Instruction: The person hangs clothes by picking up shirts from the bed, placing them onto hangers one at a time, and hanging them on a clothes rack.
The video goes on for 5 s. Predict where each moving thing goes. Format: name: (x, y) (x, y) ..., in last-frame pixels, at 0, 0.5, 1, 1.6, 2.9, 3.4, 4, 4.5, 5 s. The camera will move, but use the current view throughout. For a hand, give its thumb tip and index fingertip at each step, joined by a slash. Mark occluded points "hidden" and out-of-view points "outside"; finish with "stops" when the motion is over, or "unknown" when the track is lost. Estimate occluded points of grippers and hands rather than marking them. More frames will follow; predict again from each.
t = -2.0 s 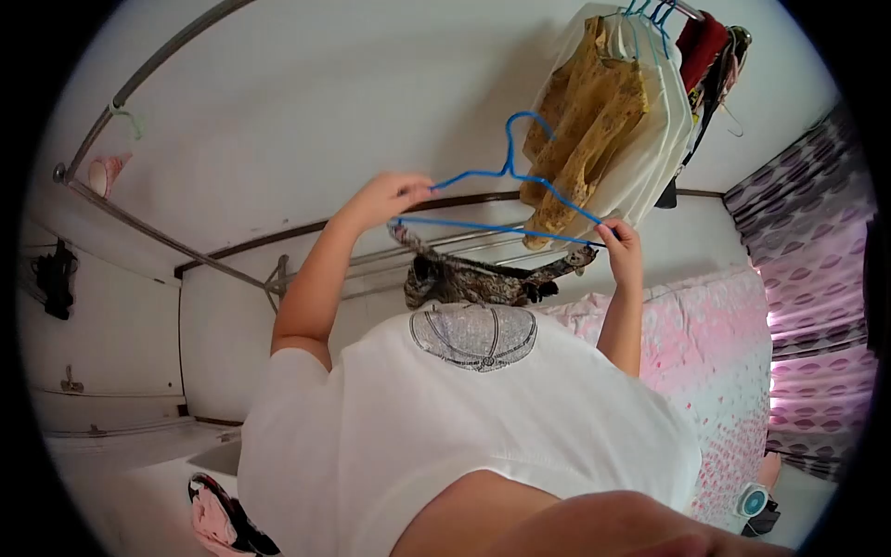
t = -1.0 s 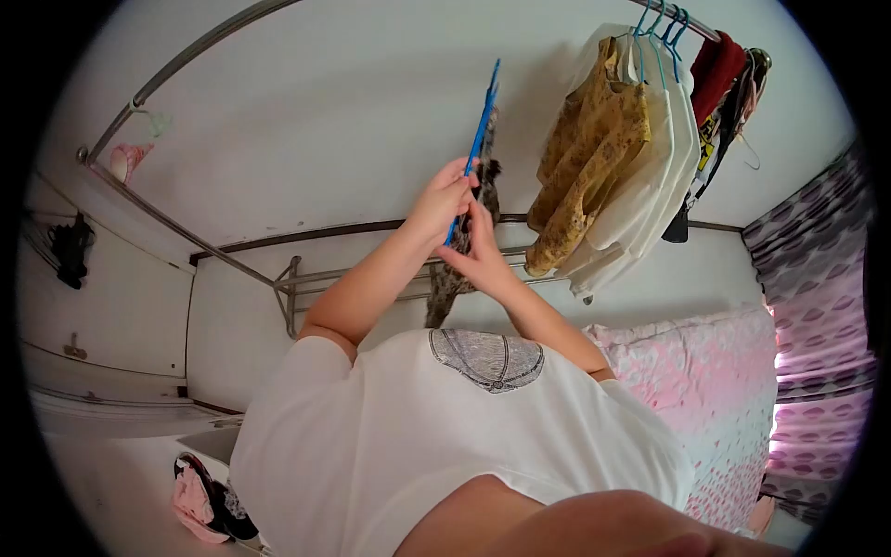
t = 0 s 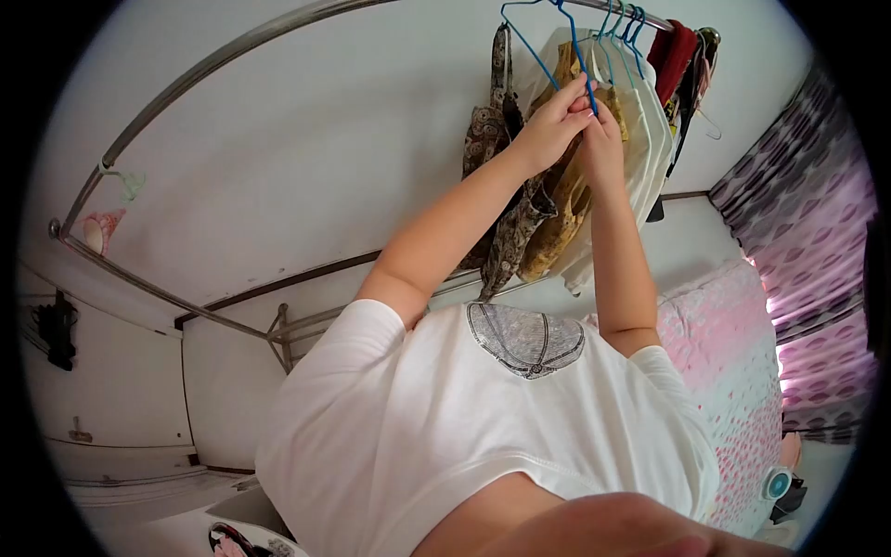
dark patterned strap top: (504, 202) (507, 219) (496, 222) (515, 212) (498, 206) stops
blue hanger: (554, 45) (536, 51) (535, 50) (568, 55) (582, 87) stops
left hand: (588, 113)/(585, 76) (567, 110)/(565, 84) (561, 113)/(557, 91) (580, 127)/(583, 110) (574, 274)/(588, 248) (596, 390)/(619, 374) (584, 452)/(601, 441) (580, 448)/(596, 437) (604, 467)/(603, 462)
right hand: (583, 111)/(571, 102) (565, 110)/(553, 106) (556, 112)/(545, 112) (592, 102)/(579, 111) (592, 286)/(621, 281) (596, 432)/(626, 436) (567, 516)/(590, 516) (580, 495)/(597, 502) (576, 504)/(590, 500)

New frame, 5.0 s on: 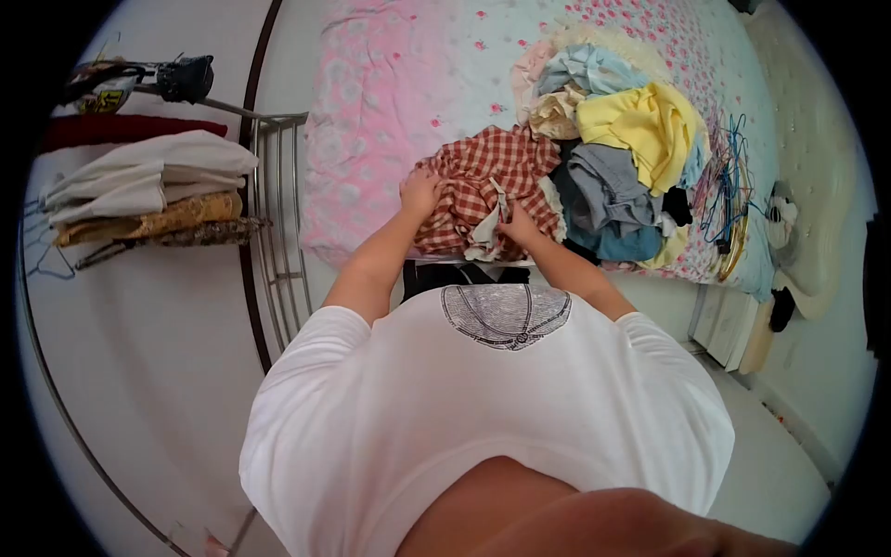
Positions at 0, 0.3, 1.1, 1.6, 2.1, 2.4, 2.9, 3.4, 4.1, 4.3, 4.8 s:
red checked dress with lace collar: (487, 188) (503, 208) (619, 212) (577, 206) (577, 165) (564, 166) (574, 179) (575, 192) (554, 185) (553, 183) (559, 203)
left hand: (441, 185)/(438, 182) (561, 177)/(558, 165) (639, 168)/(624, 153) (607, 160)/(602, 147) (562, 102)/(566, 78) (545, 114)/(555, 85) (608, 146)/(587, 106) (582, 156)/(593, 140) (470, 152)/(466, 139) (498, 161)/(501, 141) (446, 164)/(445, 150)
right hand: (494, 227)/(510, 200) (526, 218)/(541, 176) (704, 192)/(724, 166) (626, 193)/(659, 142) (642, 190)/(654, 123) (651, 143)/(652, 110) (653, 139)/(652, 116) (654, 155)/(652, 124) (690, 153)/(692, 136) (682, 149)/(678, 132) (706, 166)/(701, 144)

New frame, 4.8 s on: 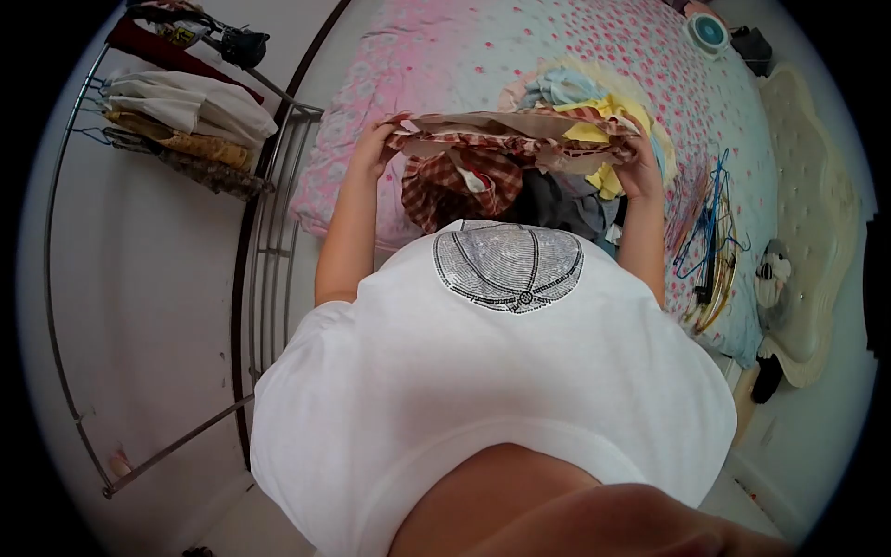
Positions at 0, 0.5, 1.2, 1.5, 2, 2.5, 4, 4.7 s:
red checked dress with lace collar: (480, 164) (490, 186) (490, 172) (511, 172) (562, 171) (617, 172) (606, 172) (600, 170)
left hand: (395, 126)/(399, 117) (409, 136)/(426, 126) (426, 107)/(431, 88) (510, 184)/(515, 111) (553, 156)/(549, 149) (613, 147)/(610, 131) (614, 141)/(608, 130) (607, 135)/(603, 128)
right hand: (629, 133)/(625, 115) (660, 163)/(653, 145) (650, 195)/(655, 180) (664, 185)/(661, 151) (736, 201)/(728, 162) (766, 196)/(771, 177) (713, 227)/(712, 232) (733, 218)/(726, 213)

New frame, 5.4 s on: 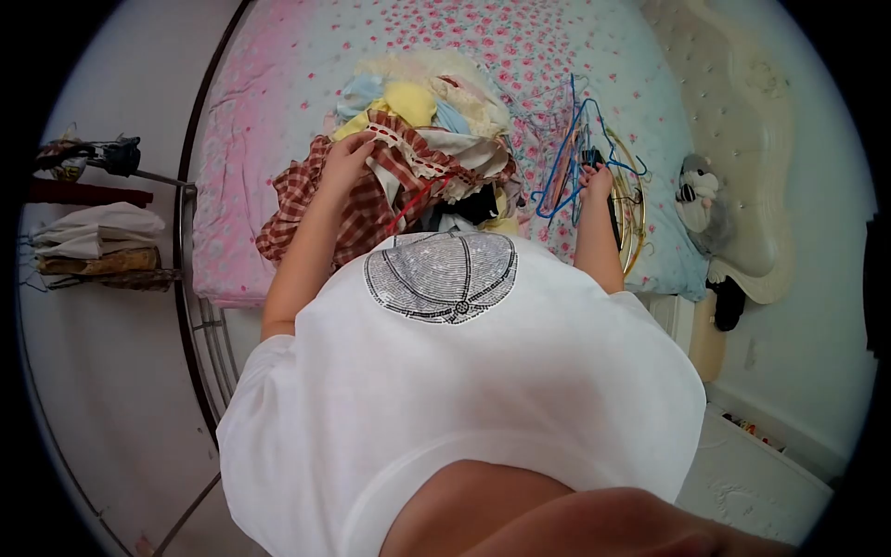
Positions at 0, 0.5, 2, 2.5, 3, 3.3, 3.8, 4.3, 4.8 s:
red checked dress with lace collar: (376, 184) (368, 196) (358, 208) (368, 209) (361, 209) (367, 213) (375, 212) stops
blue hanger: (585, 150) (561, 128) (524, 164) (526, 165) (501, 155) (484, 160) (443, 161) (405, 117) (395, 135)
left hand: (373, 142)/(375, 135) (368, 151)/(363, 128) (376, 146)/(375, 139) (385, 146)/(391, 132) (380, 156)/(372, 138) (387, 162)/(378, 135) (391, 157)/(391, 146) (335, 154)/(329, 144) (325, 160)/(318, 155)
right hand: (603, 165)/(596, 162) (589, 144)/(584, 136) (557, 145)/(556, 153) (569, 133)/(564, 141) (531, 125)/(530, 140) (512, 119)/(516, 133) (478, 130)/(492, 117) (499, 150)/(519, 144) (508, 140)/(506, 134)

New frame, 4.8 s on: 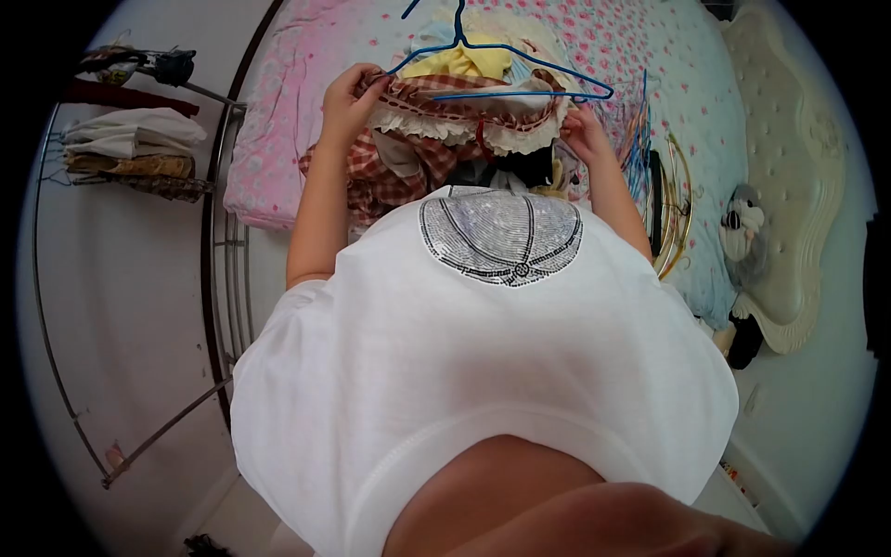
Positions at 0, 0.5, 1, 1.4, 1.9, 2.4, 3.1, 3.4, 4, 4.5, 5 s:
red checked dress with lace collar: (432, 142) (428, 138) (430, 141) (430, 137) (422, 142) (422, 145) (407, 148) (375, 142) (309, 134) (317, 123) (315, 106)
blue hanger: (466, 64) (471, 67) (469, 70) (459, 62) (441, 70) (443, 77) (445, 87) (408, 99) (372, 49) (375, 13) (538, 15)
left hand: (388, 79)/(381, 74) (390, 80)/(384, 76) (385, 83)/(381, 77) (370, 83)/(369, 74) (363, 86)/(358, 77) (360, 89)/(349, 87) (362, 103)/(355, 97) (340, 108)/(332, 105) (281, 96)/(240, 75) (308, 124)/(308, 106) (262, 107)/(281, 85)
right hand: (573, 108)/(572, 103) (567, 104)/(556, 107) (575, 102)/(569, 101) (578, 108)/(559, 100) (585, 110)/(566, 104) (595, 97)/(580, 90) (550, 108)/(552, 87) (494, 133)/(496, 101) (448, 88)/(457, 85) (433, 67)/(450, 61) (564, 95)/(572, 99)

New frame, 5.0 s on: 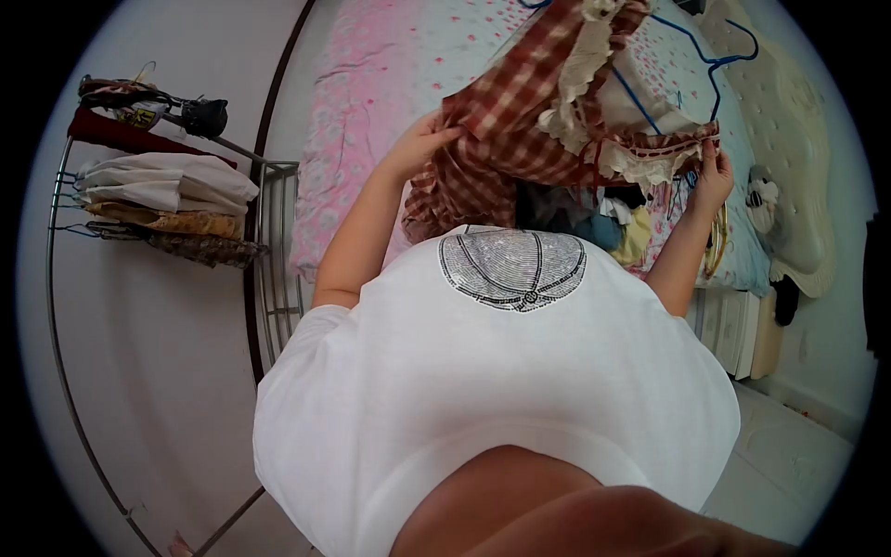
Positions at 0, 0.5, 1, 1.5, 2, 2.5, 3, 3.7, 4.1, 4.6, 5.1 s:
red checked dress with lace collar: (515, 136) (487, 183) (475, 199) (460, 193) (448, 195) (463, 182) (466, 200) (484, 195) (508, 168) (493, 172) (486, 184)
blue hanger: (679, 81) (501, 116) (487, 123) (429, 96) (373, 115) (361, 114) (439, 120) (527, 95) (614, 67) (628, 85) (573, 106)
left hand: (463, 129)/(474, 110) (432, 112)/(410, 83) (426, 132)/(425, 130) (364, 126)/(364, 123) (322, 156)/(323, 152) (321, 161)/(323, 160) (373, 145)/(371, 141) (418, 163)/(381, 129) (435, 183)/(438, 171) (386, 156)/(391, 145) (421, 160)/(415, 147)
right hand: (706, 141)/(704, 142) (599, 142)/(605, 140) (581, 129)/(587, 120) (541, 151)/(564, 110) (522, 167)/(515, 152) (564, 98)/(555, 91) (574, 147)/(583, 134) (585, 110)/(588, 112) (653, 101)/(652, 108) (660, 121)/(659, 124) (620, 136)/(621, 139)

